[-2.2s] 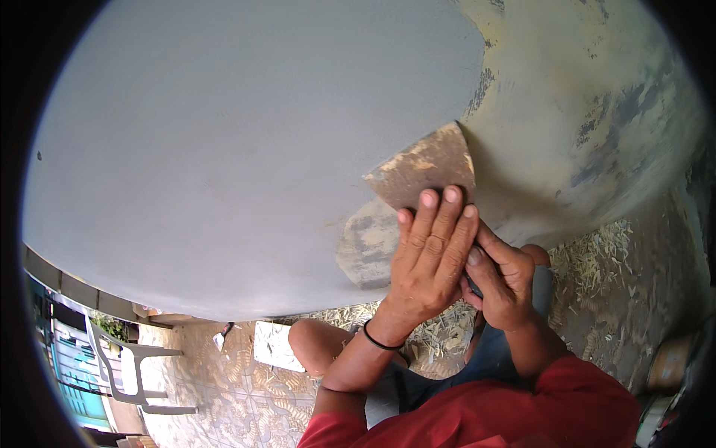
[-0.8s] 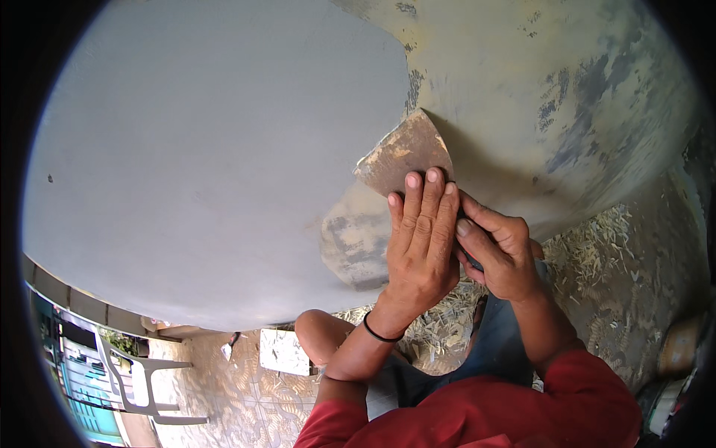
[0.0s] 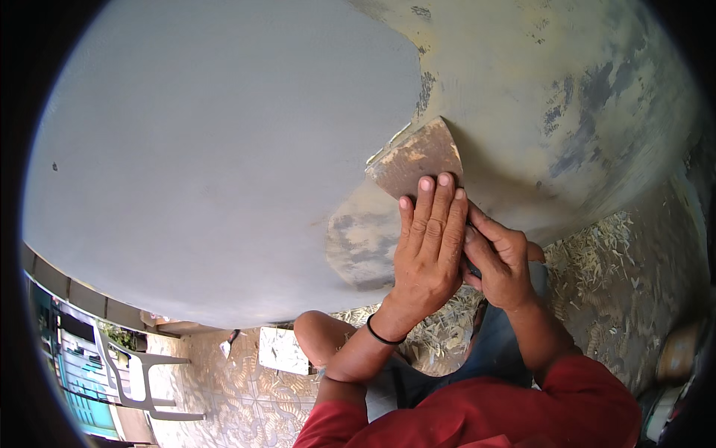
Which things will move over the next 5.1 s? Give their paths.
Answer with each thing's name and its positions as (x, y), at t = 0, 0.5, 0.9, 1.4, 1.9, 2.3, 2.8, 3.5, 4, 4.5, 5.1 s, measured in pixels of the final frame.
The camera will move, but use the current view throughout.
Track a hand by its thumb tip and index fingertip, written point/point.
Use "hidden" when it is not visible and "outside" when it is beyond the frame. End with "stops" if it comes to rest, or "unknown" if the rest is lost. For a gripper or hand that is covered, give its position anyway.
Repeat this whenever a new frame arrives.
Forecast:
wide metal scraper with black and orange handle: (434, 189) (434, 200) (425, 219) (424, 317) (427, 322) (437, 297) (421, 231) (407, 221) (407, 215) (399, 220) (386, 247)
left hand: (448, 230)/(453, 190) (442, 251)/(453, 203) (413, 265)/(431, 220) (383, 218)/(334, 177) (359, 226)/(317, 199) (396, 303)/(354, 283) (396, 250)/(402, 222) (405, 229)/(414, 214) (398, 224)/(409, 212) (392, 227)/(402, 214) (378, 255)/(392, 246)
right hand: (464, 228)/(451, 194) (456, 239)/(446, 203) (449, 260)/(436, 231) (438, 335)/(435, 320) (439, 330)/(441, 318) (466, 313)/(461, 302) (449, 269)/(438, 235) (440, 261)/(429, 228) (433, 255)/(425, 223) (431, 261)/(421, 227) (414, 278)/(405, 249)

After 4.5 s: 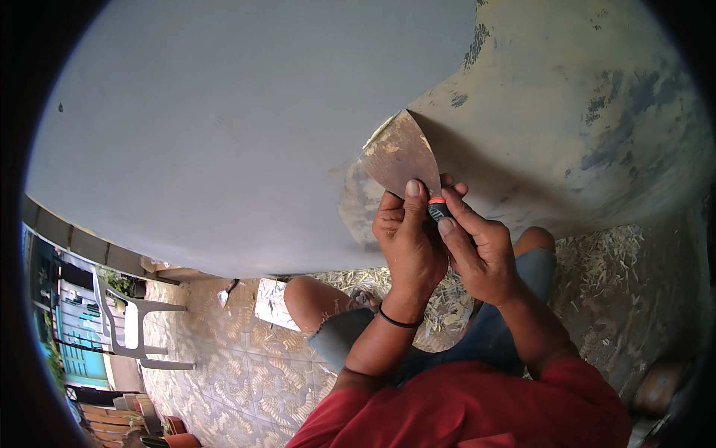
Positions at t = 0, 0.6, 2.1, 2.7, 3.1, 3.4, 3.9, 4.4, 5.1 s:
wide metal scraper with black and orange handle: (421, 178) (402, 207) (416, 192) (403, 189) (336, 170) (386, 212) (390, 207) (383, 208) (404, 219)
left hand: (413, 184)/(425, 173) (393, 214)/(408, 206) (411, 207)/(375, 175) (408, 210)/(368, 179) (348, 197)/(313, 170) (390, 230)/(358, 204) (399, 224)/(368, 199) (387, 228)/(356, 202) (403, 236)/(372, 212)
right hand: (448, 227)/(442, 190) (427, 243)/(421, 211) (435, 233)/(431, 202) (427, 233)/(421, 202) (375, 212)/(365, 178) (407, 247)/(401, 219) (414, 242)/(409, 214) (404, 245)/(399, 216) (414, 252)/(409, 225)

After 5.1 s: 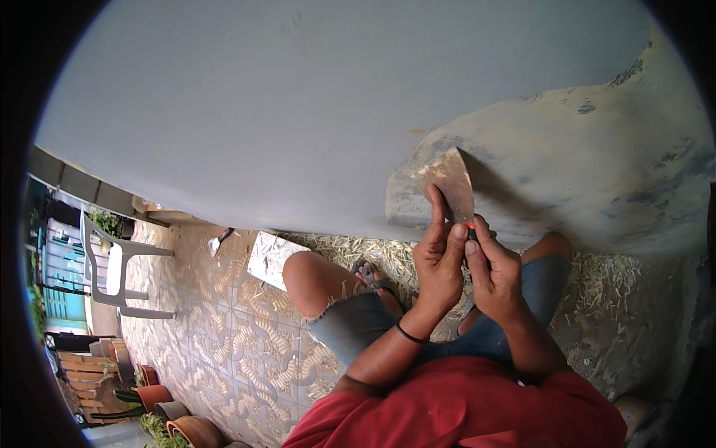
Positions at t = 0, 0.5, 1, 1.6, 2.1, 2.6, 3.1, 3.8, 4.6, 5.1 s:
wide metal scraper with black and orange handle: (461, 205) (476, 199) (434, 151) (487, 189) (437, 134) (465, 180) (402, 153) (449, 274) (451, 284) (444, 284)
left hand: (456, 223)/(423, 188) (475, 221)/(438, 179) (446, 185)/(398, 143) (486, 211)/(450, 161) (450, 170)/(390, 124) (468, 208)/(426, 164) (420, 182)/(369, 145) (381, 305)/(379, 276) (225, 269)/(226, 264) unknown
right hand: (467, 244)/(467, 213) (483, 246)/(483, 214) (465, 215)/(459, 177) (491, 233)/(488, 198) (471, 205)/(462, 163) (478, 232)/(476, 196) (436, 208)/(431, 168) (461, 293)/(461, 278) (453, 299)/(453, 283) (451, 300)/(449, 284)

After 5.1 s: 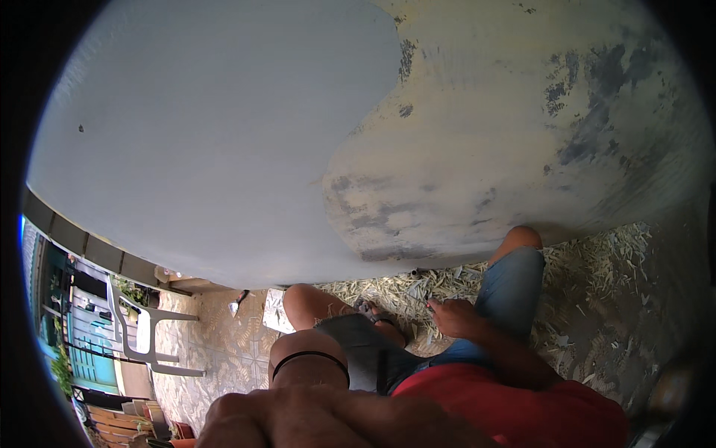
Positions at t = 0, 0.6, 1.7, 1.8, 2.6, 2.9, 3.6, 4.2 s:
wide metal scraper with black and orange handle: (428, 304) (428, 301) (458, 269) (460, 268) (521, 261) (523, 277) (537, 267) (549, 295)
right hand: (437, 317)/(435, 303) (436, 316)/(433, 304) (461, 292)/(467, 275) (466, 290)/(471, 274) (544, 273)/(547, 262) (548, 291)/(552, 274) (560, 284)/(567, 266) (575, 304)/(578, 288)

